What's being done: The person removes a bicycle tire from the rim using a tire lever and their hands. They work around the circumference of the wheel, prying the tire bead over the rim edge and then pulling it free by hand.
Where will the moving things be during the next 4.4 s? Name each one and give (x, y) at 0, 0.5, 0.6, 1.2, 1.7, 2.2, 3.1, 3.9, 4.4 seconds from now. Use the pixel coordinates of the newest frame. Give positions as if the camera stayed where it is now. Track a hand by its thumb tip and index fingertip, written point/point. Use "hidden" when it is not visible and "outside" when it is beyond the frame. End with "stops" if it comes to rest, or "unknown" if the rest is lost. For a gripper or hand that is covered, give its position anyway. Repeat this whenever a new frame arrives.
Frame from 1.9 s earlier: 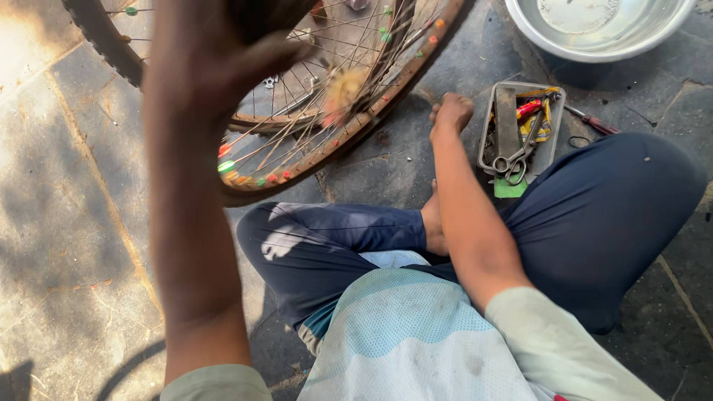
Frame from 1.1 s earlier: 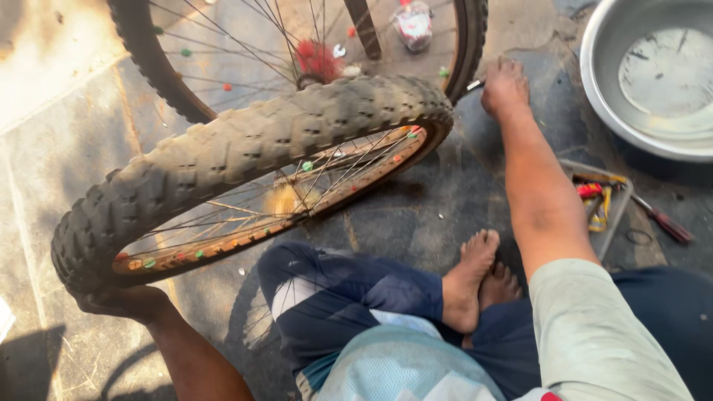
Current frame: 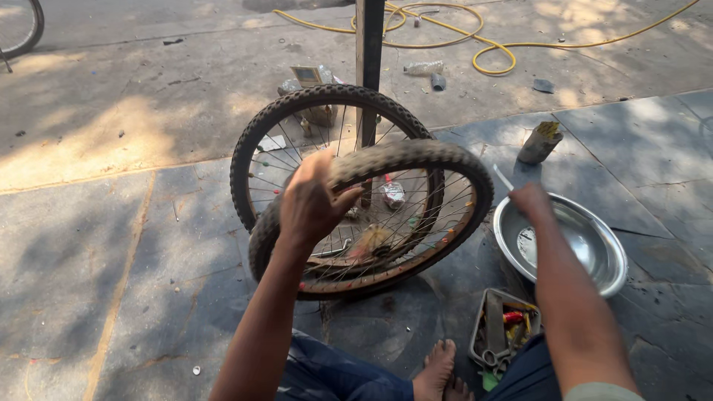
bicycle wheel with knobby tire and yellow and red hub tufts: (373, 223) (426, 206) (427, 207) (422, 210) (385, 217) (373, 215) (378, 232) (362, 228) (369, 223)
metal tire lever with dark red handle: (506, 182) (523, 173) (494, 193) (474, 234) (476, 242) (462, 197) (434, 216) (428, 177) hidden
left hand: (351, 192)/(326, 152) (397, 185)/(377, 163) (399, 185)/(381, 162) (350, 233)/(318, 205) (357, 198)/(337, 162) (396, 169)/(365, 146) (387, 177)/(359, 166) (394, 177)/(363, 164) (398, 165)/(366, 166)
right hand: (504, 191)/(514, 197) (536, 205)/(536, 199) (520, 218)/(518, 210) (503, 245)/(508, 239) (497, 253)/(497, 243) (484, 213)/(476, 198) (426, 222)/(428, 194) (451, 198)/(445, 185) (422, 224)/(424, 200)

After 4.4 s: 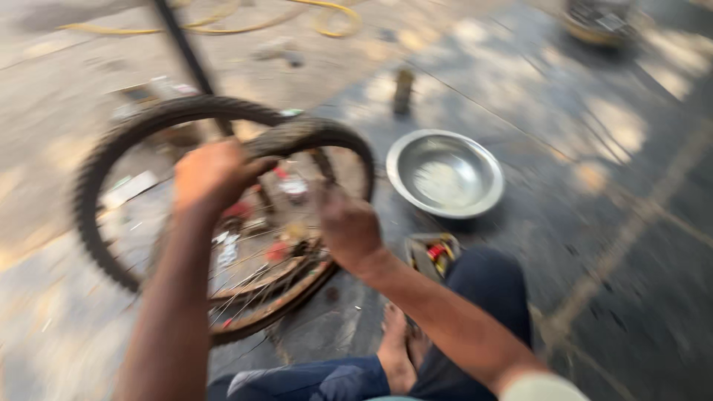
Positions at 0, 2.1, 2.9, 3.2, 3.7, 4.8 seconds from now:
bicycle wheel with knobby tire and yellow and red hub tufts: (273, 234) (248, 249) (257, 233) (265, 239) (262, 237) (286, 223)
metal tire lever with dark red handle: (468, 251) (468, 251) (472, 248) (480, 218) (504, 115) hidden
left hand: (276, 164)/(244, 178) (390, 309)/(399, 320) (374, 259)/(381, 273) (271, 176)/(226, 148) (217, 235)/(185, 218) (261, 213)/(236, 202)
right hand: (325, 211)/(317, 189) (505, 238)/(512, 237) (479, 270)/(487, 268) (495, 259)/(485, 264) (525, 142)/(517, 137) (306, 213)/(290, 201)

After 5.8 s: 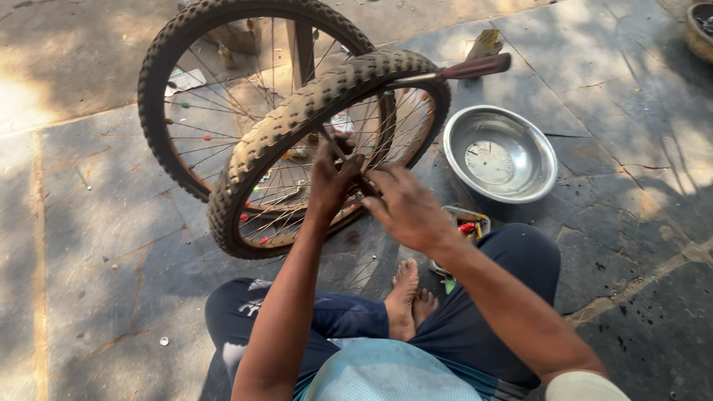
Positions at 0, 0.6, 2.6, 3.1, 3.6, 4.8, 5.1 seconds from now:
bicycle wheel with knobby tire and yellow and red hub tufts: (329, 156) (329, 145) (318, 150) (316, 153) (311, 149) (326, 150) (328, 156)
metal tire lever with dark red handle: (448, 72) (448, 72) (448, 72) (448, 72) (448, 72) (408, 61) (421, 70)
metal tire lever with dark red handle: (345, 159) (352, 162) (326, 144) (321, 151) (316, 150) (338, 152) (347, 170)
left hand: (361, 157)/(349, 141) (361, 150)/(347, 138) (331, 129)/(324, 122) (329, 135)/(323, 130) (319, 134)/(314, 125) (344, 133)/(335, 126) (350, 151)/(339, 133)
right hand: (379, 201)/(382, 172) (462, 203)/(451, 171) unknown

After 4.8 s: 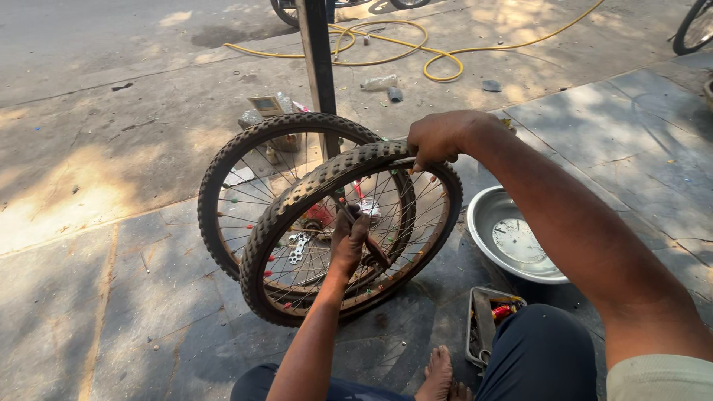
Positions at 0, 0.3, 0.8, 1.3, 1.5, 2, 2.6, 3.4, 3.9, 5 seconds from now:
bicycle wheel with knobby tire and yellow and red hub tufts: (351, 234) (353, 239) (351, 242) (354, 229) (353, 228) (364, 238) (362, 237) (365, 223) (363, 217) (322, 235)
metal tire lever with dark red handle: (412, 162) (422, 169) (428, 176) (439, 174) (444, 174) (454, 173) (445, 173) (427, 155) (415, 151) (421, 306)
metal tire lever with dark red handle: (362, 235) (370, 252) (363, 250) (369, 226) (370, 225) (373, 238) (365, 244) (375, 205) (369, 197) (302, 235)
left hand: (366, 219)/(360, 212) (372, 235)/(363, 218) (367, 241)/(360, 225) (374, 219)/(367, 209) (373, 210)/(365, 205) (378, 226)/(376, 232) (364, 223)/(368, 229) (376, 194)/(378, 199) (369, 178)/(373, 188) (295, 214)/(306, 210)
right hand: (419, 170)/(429, 165) (427, 184)/(430, 179) (436, 181)/(431, 172) (419, 158)/(420, 153) (414, 154)/(415, 149) (462, 182)/(448, 176) (453, 185)/(445, 175) (436, 148)/(438, 145) (420, 164)/(425, 171) (402, 315)/(411, 309)

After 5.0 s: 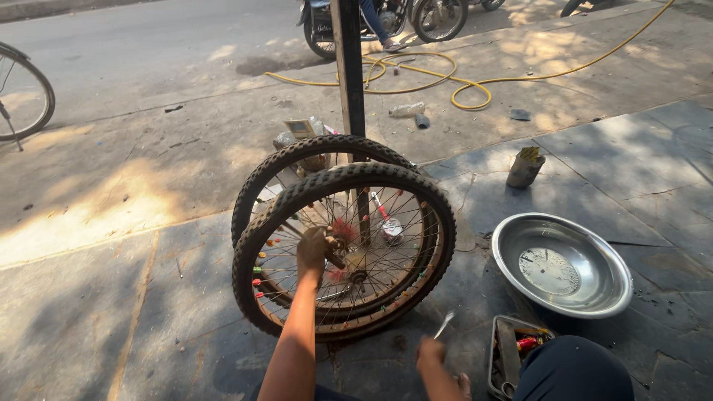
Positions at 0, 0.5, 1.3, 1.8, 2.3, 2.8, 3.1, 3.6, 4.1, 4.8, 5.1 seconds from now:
bicycle wheel with knobby tire and yellow and red hub tufts: (345, 252) (385, 255) (390, 257) (379, 257) (381, 255) (369, 255) (380, 256) (370, 256) (373, 258) (370, 254) (368, 252)
metal tire lever with dark red handle: (441, 329) (395, 365) stops
metal tire lever with dark red handle: (326, 251) (381, 253) (392, 254) (364, 256) (406, 228) (419, 221) (394, 232) (464, 237) (465, 235) (465, 222) (450, 193)
left hand: (321, 230)/(331, 227) (393, 241)/(398, 239) (372, 269)/(365, 252) (298, 261)/(278, 251) (372, 208)/(337, 205) (347, 210)/(323, 202) (370, 213)/(336, 208) (348, 213)/(322, 206) (355, 215)/(326, 207) (382, 196)/(346, 187) (368, 198)/(339, 186)
right hand: (421, 339)/(431, 334) (453, 269)/(447, 276) (398, 267)/(396, 259) (363, 274)/(369, 277) (400, 239)/(385, 247) (424, 240)/(416, 243) (378, 253)/(369, 248) (454, 258)/(454, 251) (444, 248)/(443, 248) (447, 240)/(445, 242) (443, 205)/(433, 197)

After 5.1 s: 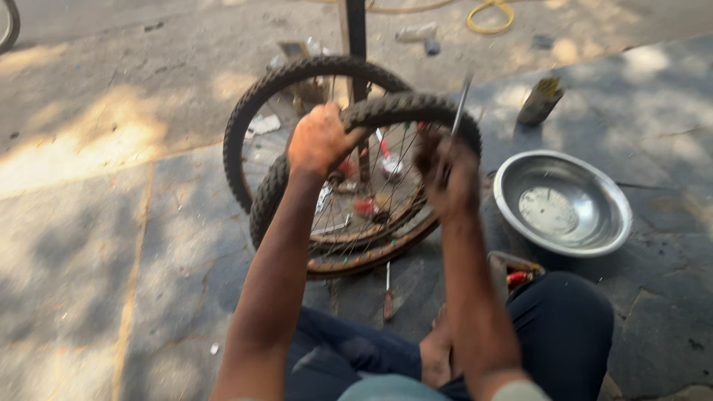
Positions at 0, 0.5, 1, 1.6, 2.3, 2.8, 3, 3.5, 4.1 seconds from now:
bicycle wheel with knobby tire and yellow and red hub tufts: (365, 187) (365, 187) (368, 188) (364, 192) (380, 199) (375, 188) (374, 189) (371, 184) (385, 193)
metal tire lever with dark red handle: (457, 125) (468, 87) (431, 151) (426, 133) (435, 127) (417, 169) (393, 191) (459, 156) (440, 122)
left hand: (367, 129)/(336, 116) (380, 126)/(341, 115) (385, 127)/(350, 111) (374, 133)/(336, 122) (402, 153)/(374, 141) (393, 136)/(370, 124) (381, 129)/(357, 117) (378, 137)/(350, 106) (378, 153)/(366, 152)
right hand: (448, 138)/(438, 128) (447, 115)/(435, 115) (445, 169)/(455, 163) (445, 150)/(441, 136) (462, 127)/(458, 121) (433, 194)/(429, 171) (415, 213)/(412, 191) (477, 185)/(477, 166) (462, 123)/(461, 112)

